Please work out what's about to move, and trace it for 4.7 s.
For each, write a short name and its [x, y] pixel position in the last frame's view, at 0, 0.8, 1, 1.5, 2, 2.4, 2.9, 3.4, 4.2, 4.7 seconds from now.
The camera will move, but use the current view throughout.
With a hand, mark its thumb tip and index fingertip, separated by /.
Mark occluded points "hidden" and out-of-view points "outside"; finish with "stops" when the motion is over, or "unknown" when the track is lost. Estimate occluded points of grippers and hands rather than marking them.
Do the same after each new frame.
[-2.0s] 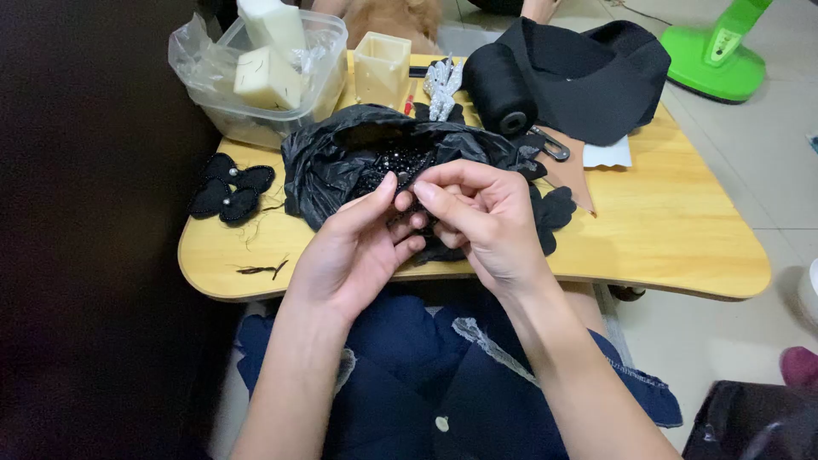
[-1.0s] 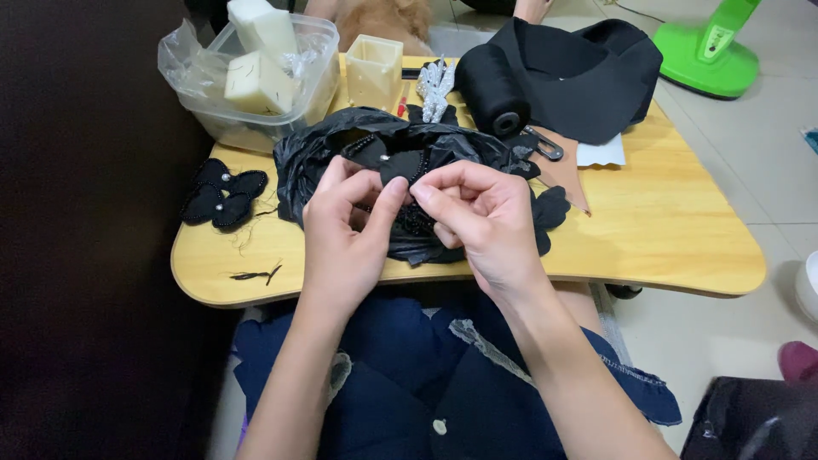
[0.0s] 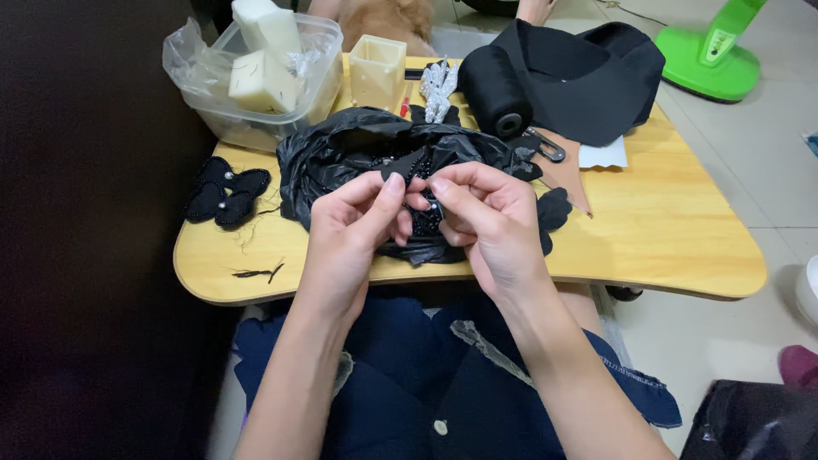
black beaded fabric butterfly: [401, 169] [412, 177] [413, 177] [415, 180] [405, 176] [301, 150] [249, 156] [388, 177] [413, 174] [416, 168]
sewing needle with black thread: [424, 180] [435, 183] [438, 182] [446, 187] [433, 196] hidden hidden hidden hidden hidden
left hand: [399, 176]/[418, 182] [419, 198]/[426, 202] [418, 196]/[427, 205] [418, 194]/[427, 206] [408, 193]/[417, 207] [302, 159]/[313, 168] [256, 159]/[269, 174] [415, 208]/[422, 211] [414, 195]/[399, 185] [424, 197]/[425, 197]
right hand: [433, 182]/[431, 178] [451, 182]/[440, 176] [454, 178]/[443, 171] [459, 173]/[449, 171] [447, 187]/[439, 186] [497, 158]/[495, 153] [523, 144]/[518, 138] [414, 196]/[407, 183] [427, 178]/[425, 188] [432, 179]/[430, 187]

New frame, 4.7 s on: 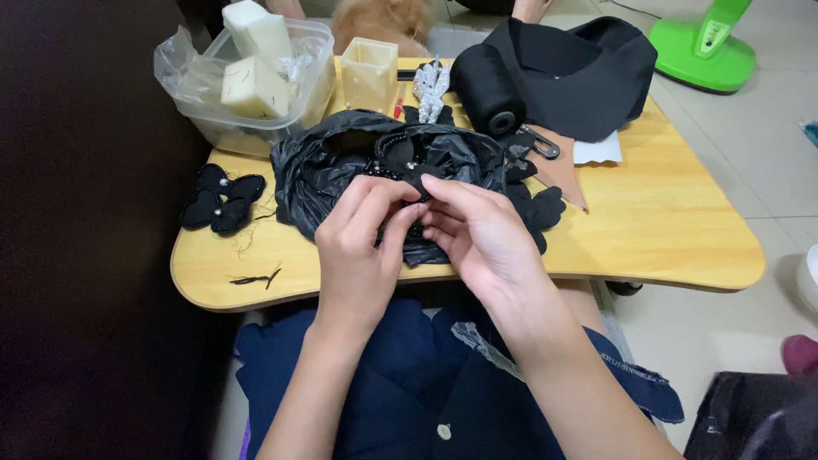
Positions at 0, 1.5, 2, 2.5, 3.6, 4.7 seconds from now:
black beaded fabric butterfly: [412, 170] [424, 158] [430, 158] [431, 157] [424, 163] [420, 166]
left hand: [420, 199]/[421, 199] [441, 206]/[421, 192] [420, 199]/[416, 197] [437, 204]/[426, 201] [390, 194]/[398, 194] [351, 173]/[356, 195]
right hand: [428, 181]/[426, 189] [451, 175]/[441, 186] [455, 173]/[446, 186] [455, 173]/[447, 189] [435, 175]/[436, 192] [431, 180]/[429, 197]

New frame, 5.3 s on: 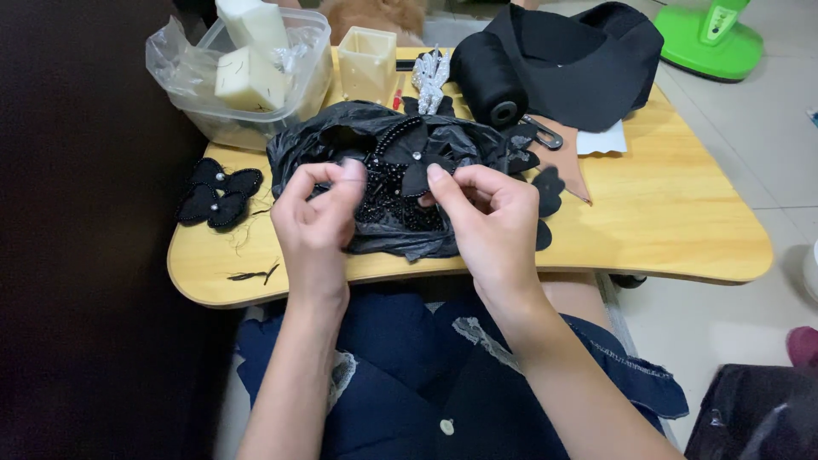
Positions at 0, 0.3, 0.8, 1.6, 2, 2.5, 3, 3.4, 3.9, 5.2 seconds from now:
black beaded fabric butterfly: [415, 156] [410, 160] [412, 158] [414, 166] [415, 163] [405, 175] [397, 170] [395, 168] [311, 149] [251, 154]
left hand: [355, 175]/[349, 179] [320, 160]/[352, 182] [321, 159]/[361, 184] [390, 176]/[416, 202] [440, 209]/[433, 196] [409, 193]/[410, 184] [402, 187]/[398, 179] [398, 182]/[396, 175] [322, 163]/[318, 158] [265, 166]/[259, 144]
right hand: [424, 168]/[423, 189] [424, 170]/[422, 197] [438, 166]/[430, 184] [445, 168]/[439, 182] [448, 164]/[446, 187] [436, 169]/[431, 185] [419, 197]/[420, 192] [415, 197]/[416, 187] [491, 143]/[493, 137] [531, 134]/[592, 63]

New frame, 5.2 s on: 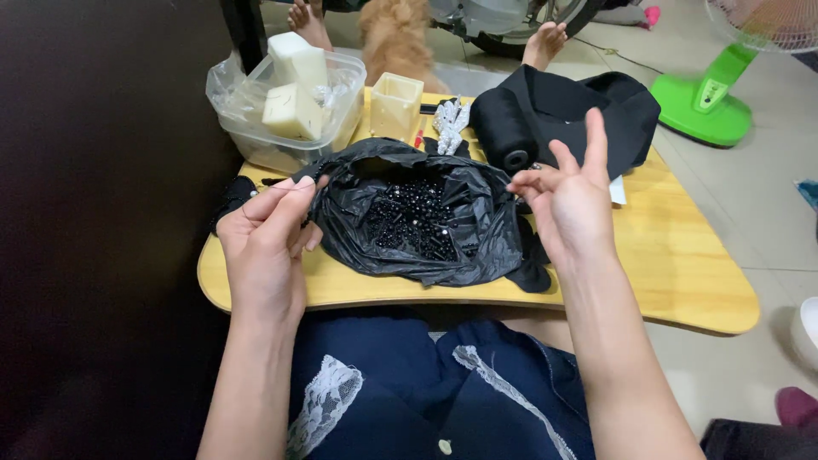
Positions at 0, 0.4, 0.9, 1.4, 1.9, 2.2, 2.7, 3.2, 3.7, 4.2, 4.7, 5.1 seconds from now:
black beaded fabric butterfly: [302, 175] [302, 178] [378, 199] [400, 211] [404, 211] [404, 212] [407, 211] [405, 211] [409, 215] [416, 223] [416, 217] [381, 210]
left hand: [313, 187]/[308, 167] [311, 187]/[311, 172] [382, 214]/[382, 206] [393, 221]/[395, 222] [399, 224]/[399, 223] [400, 222]/[400, 223] [401, 223]/[405, 222] [402, 221]/[403, 223] [405, 224]/[407, 227] [419, 241]/[421, 240] [429, 253]/[437, 258] [377, 225]/[377, 227]
right hand: [544, 177]/[602, 120] [522, 170]/[593, 126] [464, 188]/[452, 184] [454, 215]/[439, 209] [457, 221]/[441, 212] [454, 223]/[439, 217] [456, 224]/[444, 217] [452, 228]/[438, 221] [441, 235]/[433, 213] [422, 233]/[424, 213] [439, 227]/[433, 237] [581, 170]/[568, 182]

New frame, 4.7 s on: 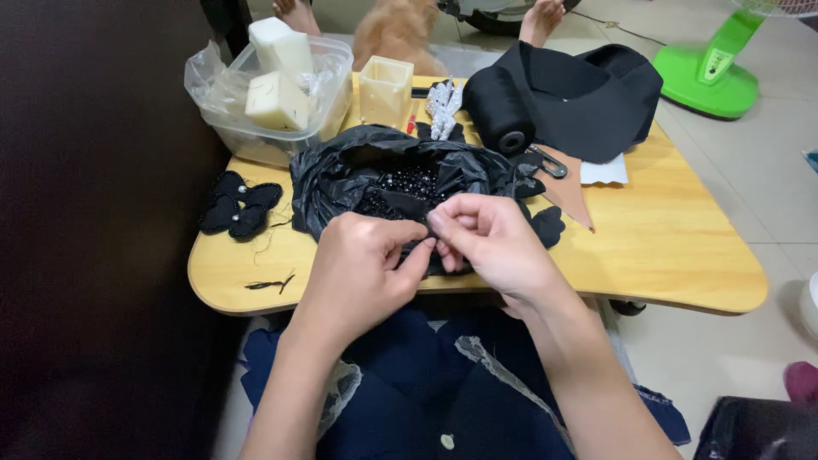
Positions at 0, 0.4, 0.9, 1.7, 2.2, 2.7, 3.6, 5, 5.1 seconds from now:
black beaded fabric butterfly: [406, 207] [372, 201] [280, 194] [305, 231] [303, 235] [256, 207] [429, 217] [449, 197] [450, 196]
sewing needle with black thread: hidden hidden hidden hidden [607, 179] [627, 177] hidden hidden hidden
left hand: [421, 243]/[430, 248] [368, 216]/[369, 218] [281, 203]/[277, 197] [273, 206]/[278, 201] [328, 247]/[323, 234] [242, 168]/[243, 161] [427, 172]/[430, 172] [463, 216]/[455, 217] [472, 212]/[465, 218]
right hand: [433, 216]/[427, 226] [579, 151]/[565, 163] [655, 167]/[652, 173] [638, 162]/[635, 163] [593, 168]/[585, 181] [618, 164]/[612, 176] [447, 184]/[441, 199] [471, 173]/[477, 174] [470, 173]/[473, 174]

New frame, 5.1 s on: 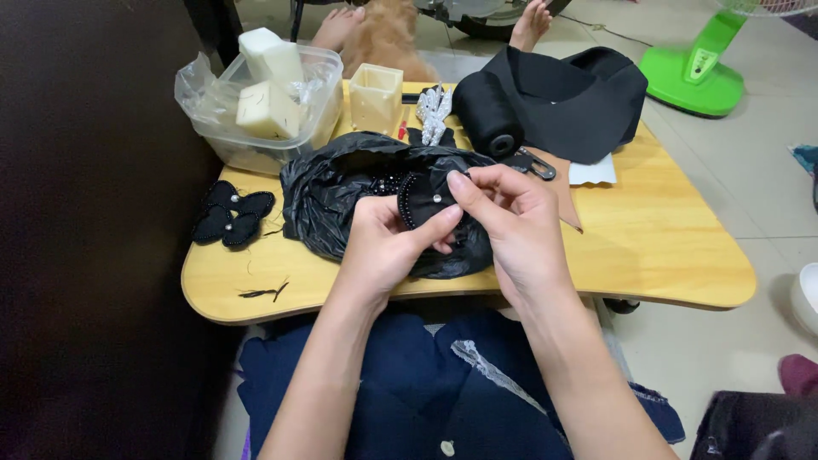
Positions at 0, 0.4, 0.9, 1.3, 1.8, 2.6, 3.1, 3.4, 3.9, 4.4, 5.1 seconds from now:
black beaded fabric butterfly: [435, 201] [432, 208] [421, 200] [387, 193] [414, 199] [290, 169] [181, 171] [165, 185] [165, 188] [209, 181] [367, 187]
sewing needle with black thread: hidden [457, 180] [448, 193] [441, 203] [440, 205] [439, 207] [516, 150] hidden hidden hidden [422, 204]
left hand: [456, 216]/[450, 222] [462, 219]/[452, 229] [449, 203]/[441, 220] [411, 186]/[413, 209] [438, 195]/[437, 233] [284, 165]/[303, 168] [169, 173]/[182, 177] [152, 182]/[164, 186] [157, 188]/[167, 190] [200, 181]/[212, 186] [393, 184]/[408, 199]
right hand: [453, 177]/[456, 178] [450, 184]/[454, 187] [455, 182]/[440, 182] [453, 194]/[451, 214] [430, 210]/[419, 224] [454, 188]/[444, 204] [526, 147]/[518, 161] [573, 126]/[560, 140] [601, 127]/[597, 144] [549, 128]/[536, 137] [431, 200]/[413, 181]

